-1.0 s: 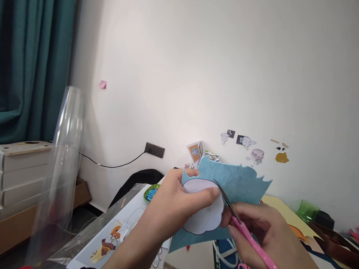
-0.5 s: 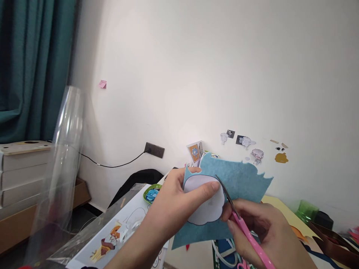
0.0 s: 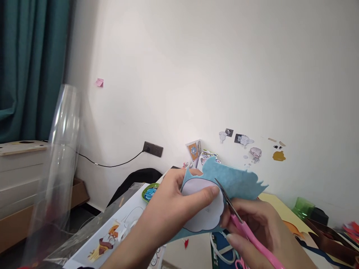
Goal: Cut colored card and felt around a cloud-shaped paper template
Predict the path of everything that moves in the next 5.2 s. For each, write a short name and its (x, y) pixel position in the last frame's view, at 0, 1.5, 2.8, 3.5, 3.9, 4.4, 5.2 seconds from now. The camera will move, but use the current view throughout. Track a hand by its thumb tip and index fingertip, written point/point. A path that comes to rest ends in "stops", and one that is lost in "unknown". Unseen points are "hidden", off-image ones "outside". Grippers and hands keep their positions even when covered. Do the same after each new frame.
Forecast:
left hand: (219, 187)/(209, 200) (219, 194)/(206, 205) (221, 192)/(215, 212) (221, 193)/(218, 211) (221, 193)/(214, 210) (220, 196)/(215, 213) (223, 192)/(217, 212)
right hand: (226, 235)/(232, 231) (229, 231)/(228, 236) (233, 240)/(232, 230) (230, 236)/(238, 237) (229, 235)/(230, 238) (232, 234)/(234, 241) (235, 243)/(235, 236)

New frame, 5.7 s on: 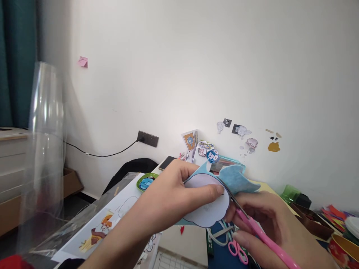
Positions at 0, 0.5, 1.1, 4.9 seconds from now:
light blue felt sheet: (232, 183) (232, 184) (234, 185) (214, 215)
left hand: (224, 188)/(222, 212) (225, 188)/(219, 211) (230, 191)/(222, 211) (226, 186)/(223, 204)
right hand: (232, 231)/(230, 217) (235, 229)/(232, 232) (234, 230)/(246, 243) unknown

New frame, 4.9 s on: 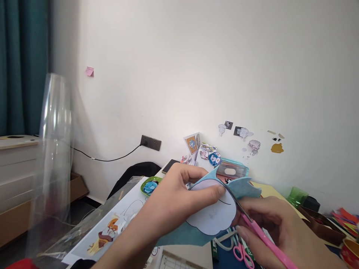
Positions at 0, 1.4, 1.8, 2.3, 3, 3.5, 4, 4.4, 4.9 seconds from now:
light blue felt sheet: (216, 217) (206, 230) (205, 233) (205, 235) (207, 234) (206, 237) (206, 238) (206, 238) (207, 243)
left hand: (226, 188)/(224, 206) (225, 184)/(219, 203) (224, 185)/(221, 206) (225, 187)/(218, 204) (226, 183)/(219, 197) (227, 183)/(219, 198) (228, 186)/(220, 199) (229, 186)/(221, 198) (229, 190)/(221, 201)

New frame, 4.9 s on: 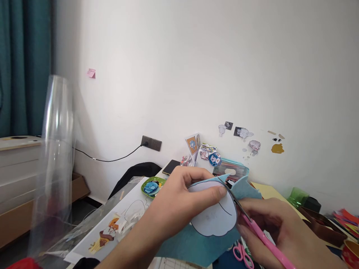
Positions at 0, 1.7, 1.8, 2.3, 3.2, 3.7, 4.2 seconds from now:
pink-handled scissors: (250, 223) (255, 227) (258, 229) (263, 227) (261, 215) (264, 200) (249, 219)
white cloud-shaped paper template: (213, 208) (214, 210) (216, 212) (220, 206) (216, 196) (209, 188) (221, 224)
light blue felt sheet: (205, 241) (206, 246) (207, 249) (218, 263) hidden hidden hidden
left hand: (227, 190)/(220, 201) (229, 192)/(224, 208) (230, 193)/(225, 209) (238, 191)/(233, 201) (230, 183)/(223, 190) (224, 178)/(218, 184) (235, 214)/(227, 220)
right hand: (232, 231)/(242, 242) (238, 232)/(242, 243) (240, 234)/(245, 246) (245, 234)/(248, 240) (243, 229)/(249, 220) (243, 206)/(247, 200) (230, 220)/(237, 222)

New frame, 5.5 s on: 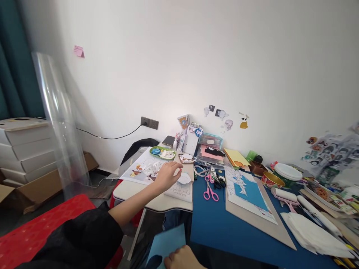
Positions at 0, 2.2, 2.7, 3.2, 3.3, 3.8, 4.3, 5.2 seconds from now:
light blue felt sheet: (167, 245) hidden (237, 154) (236, 154) (236, 154) (234, 153) stops
left hand: (184, 172)/(184, 168) (190, 129)/(190, 129) (191, 129)/(191, 129) (191, 128)/(191, 130) (191, 128)/(191, 130) (189, 127)/(189, 127) (192, 134)/(190, 138) (192, 173)/(189, 172)

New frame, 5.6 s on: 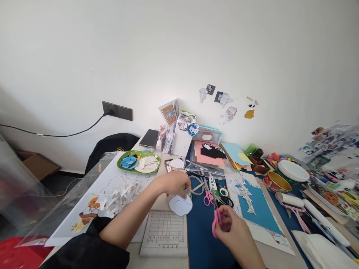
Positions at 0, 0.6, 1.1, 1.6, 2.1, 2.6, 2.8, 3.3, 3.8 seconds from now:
pink-handled scissors: (217, 216) (203, 163) (210, 151) (206, 150) (198, 157) (200, 162) (201, 164) stops
white cloud-shaped paper template: (181, 203) (183, 170) (184, 167) (183, 166) (179, 167) (181, 172) (182, 173) stops
left hand: (191, 196)/(187, 194) (194, 157)/(193, 161) (193, 152)/(191, 154) (193, 151)/(193, 157) (189, 151)/(186, 158) (192, 156)/(189, 163) (194, 159)/(189, 165) (193, 160)/(188, 167) (192, 162)/(189, 167)
right hand: (215, 223)/(216, 213) (184, 173)/(185, 169) (197, 171)/(197, 159) (193, 166)/(200, 163) (191, 188)/(189, 173) (190, 187)/(187, 169) (190, 188)/(188, 169) (193, 187)/(191, 171) (195, 187)/(194, 182)

